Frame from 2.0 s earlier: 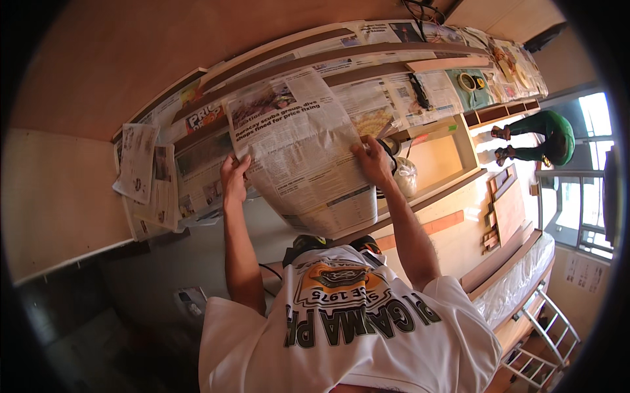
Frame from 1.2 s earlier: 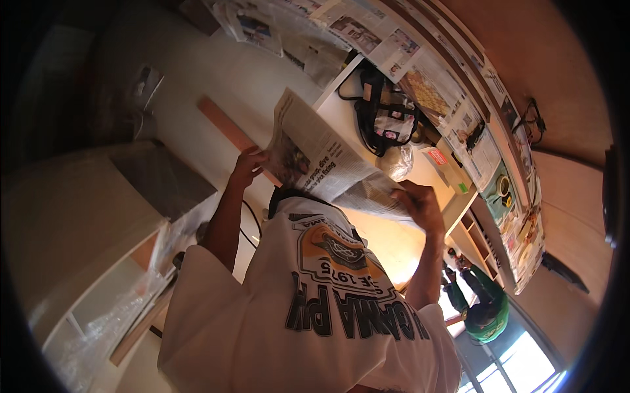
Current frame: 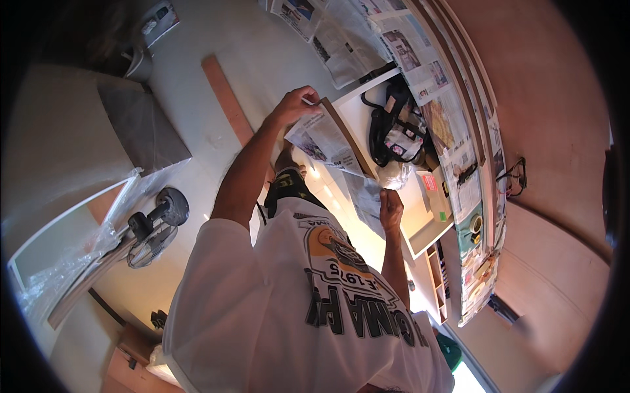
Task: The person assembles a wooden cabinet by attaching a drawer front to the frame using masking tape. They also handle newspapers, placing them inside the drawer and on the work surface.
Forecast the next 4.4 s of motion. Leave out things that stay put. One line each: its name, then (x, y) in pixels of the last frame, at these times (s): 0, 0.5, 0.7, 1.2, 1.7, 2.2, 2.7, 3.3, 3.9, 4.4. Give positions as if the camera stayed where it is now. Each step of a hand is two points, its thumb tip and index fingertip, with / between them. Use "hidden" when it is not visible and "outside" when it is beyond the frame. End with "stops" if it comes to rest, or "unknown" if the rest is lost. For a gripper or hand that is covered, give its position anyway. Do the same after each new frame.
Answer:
newspaper sheet: (340, 162) (344, 170) (344, 170) (344, 157) (352, 164) (351, 167) (348, 166) (353, 171) (343, 178) (338, 170)
left hand: (318, 111)/(316, 102) (304, 110)/(307, 101) (310, 130)/(311, 123) (313, 102)/(311, 103) (310, 97)/(306, 97) (312, 98)/(308, 96) (301, 97)/(296, 90) (298, 92)/(298, 88) (283, 93)/(281, 90) (289, 96)/(286, 97)
right hand: (384, 192)/(383, 192) (379, 198)/(380, 198) (379, 196)/(380, 197) (381, 199)/(383, 202) (386, 213)/(387, 215) (387, 218)/(388, 224) (386, 220)/(387, 224) (387, 220)/(388, 223) (385, 229)/(384, 227) (383, 231)/(383, 231)

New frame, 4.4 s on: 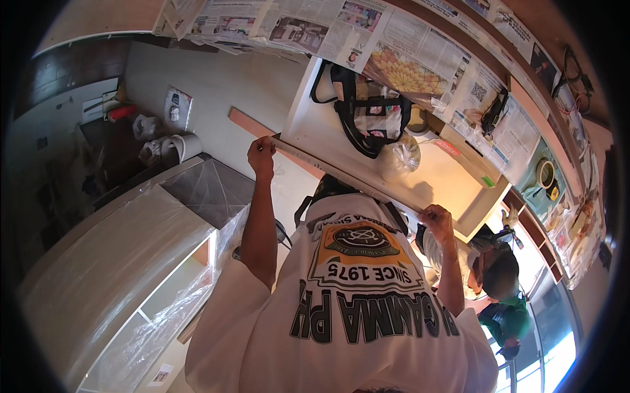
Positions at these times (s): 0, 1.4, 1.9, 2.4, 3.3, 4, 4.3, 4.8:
newspaper sheet: (340, 179) (346, 179) (348, 181) (355, 185) (352, 177) (308, 159) (303, 164) (307, 165)
roll of masking tape: (545, 174) (545, 174) (545, 174) (545, 174) (552, 171) (284, 134) (279, 138) (283, 134)
left hand: (266, 139)/(267, 139) (262, 139)/(263, 139) (262, 140)/(260, 139) (260, 140)/(259, 137) (274, 140)/(271, 136) (287, 135)/(287, 133) (274, 135)/(272, 129) (279, 130)/(280, 126)
right hand: (420, 218)/(423, 217) (420, 218)/(423, 218) (419, 220)/(423, 219) (417, 218)/(420, 216) (538, 162)/(538, 164) (289, 146)/(292, 128) stops

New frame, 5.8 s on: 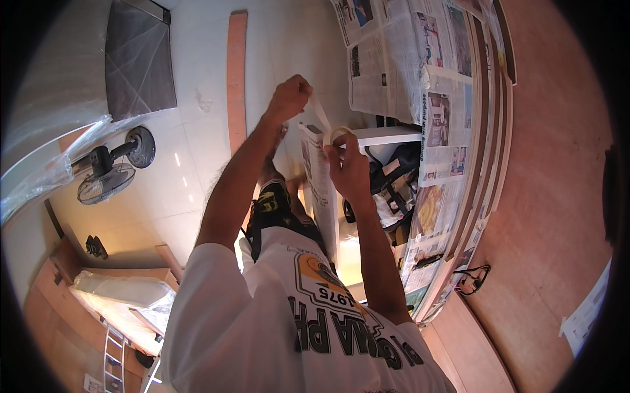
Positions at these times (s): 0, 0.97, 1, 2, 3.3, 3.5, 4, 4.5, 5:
newspaper sheet: (317, 182) (319, 196) (319, 195) (319, 188) stops
roll of masking tape: (341, 141) (340, 128) (343, 125) (328, 118) (326, 118) (329, 118) (342, 109) (335, 114) (331, 117)
left hand: (308, 89)/(304, 89) (324, 145)/(310, 117) (323, 145)/(309, 116) (326, 153)/(306, 115) (324, 156)/(309, 125) (324, 156)/(309, 126) (325, 151)/(317, 128) (327, 154)/(295, 108) (326, 154)/(311, 115)
right hand: (327, 150)/(339, 144) (340, 130)/(348, 124) (343, 126)/(349, 121) (318, 101)/(318, 107) (312, 96)/(312, 105) (314, 96)/(314, 105) (335, 76)/(329, 82) (327, 87)/(326, 95) (322, 97)/(323, 104)

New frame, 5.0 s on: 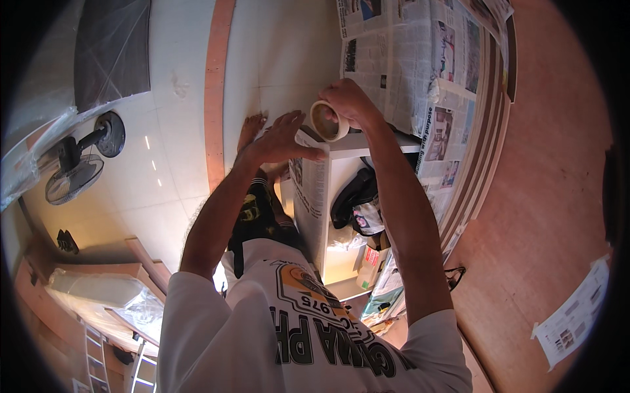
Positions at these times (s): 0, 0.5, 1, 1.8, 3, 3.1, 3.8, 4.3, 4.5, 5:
roll of masking tape: (329, 120) (329, 122) (331, 123) (354, 166) (321, 227) (320, 226) (317, 235) (328, 286) (326, 301) (323, 305)
left hand: (320, 161)/(303, 113) (318, 160)/(301, 120) (318, 161)/(304, 125) (316, 157)/(304, 130) (308, 152)/(320, 129) (308, 151)/(322, 129) (322, 145)/(320, 128) (319, 140)/(328, 126) (316, 137)/(330, 130) (336, 197)/(338, 191)
right hand: (321, 96)/(320, 104) (321, 96)/(322, 103) (321, 98)/(321, 104) (353, 137)/(344, 133) (324, 201)/(314, 205) (325, 201)/(314, 204) (329, 212)/(320, 206) (327, 276)/(329, 268) (325, 296)/(326, 289) (320, 304)/(321, 297)

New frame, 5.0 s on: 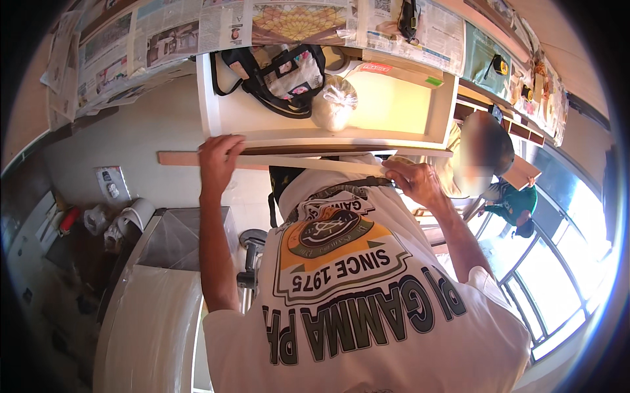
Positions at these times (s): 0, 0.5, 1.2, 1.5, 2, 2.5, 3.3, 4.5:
newspaper sheet: hidden (351, 154) (360, 152) (365, 151) (371, 149) (375, 145) hidden hidden
left hand: (241, 144)/(241, 138) (325, 153)/(327, 147) (344, 145)/(343, 143) (353, 149)/(369, 144) (355, 145)/(377, 144) (364, 144)/(383, 145) (360, 141)/(373, 145) (362, 160)/(369, 150)
right hand: (390, 174)/(388, 165) (387, 163)/(388, 153) (388, 166)/(392, 159) (389, 165)/(394, 156) (396, 162)/(399, 155) (393, 157)/(392, 159) (388, 153)/(390, 151) (390, 151)/(395, 152)

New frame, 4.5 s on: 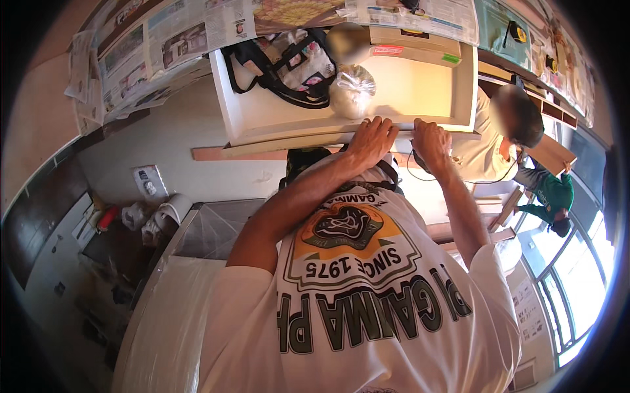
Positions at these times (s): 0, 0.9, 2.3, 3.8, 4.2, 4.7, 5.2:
roll of masking tape: (421, 159) (419, 156) (476, 143) (461, 145) (455, 135) (471, 138) (445, 133)
left hand: (387, 142)/(392, 130) (328, 137)/(314, 112) (403, 145)/(405, 117) (447, 153)/(465, 129) (441, 148)/(462, 127) (462, 148)/(475, 133) (406, 145)/(409, 133)
right hand: (416, 131)/(421, 132) (425, 135)/(425, 134) (469, 145)/(471, 135) (464, 130)/(458, 126) (450, 124)/(447, 126) (467, 129)/(465, 130) (438, 148)/(435, 134)

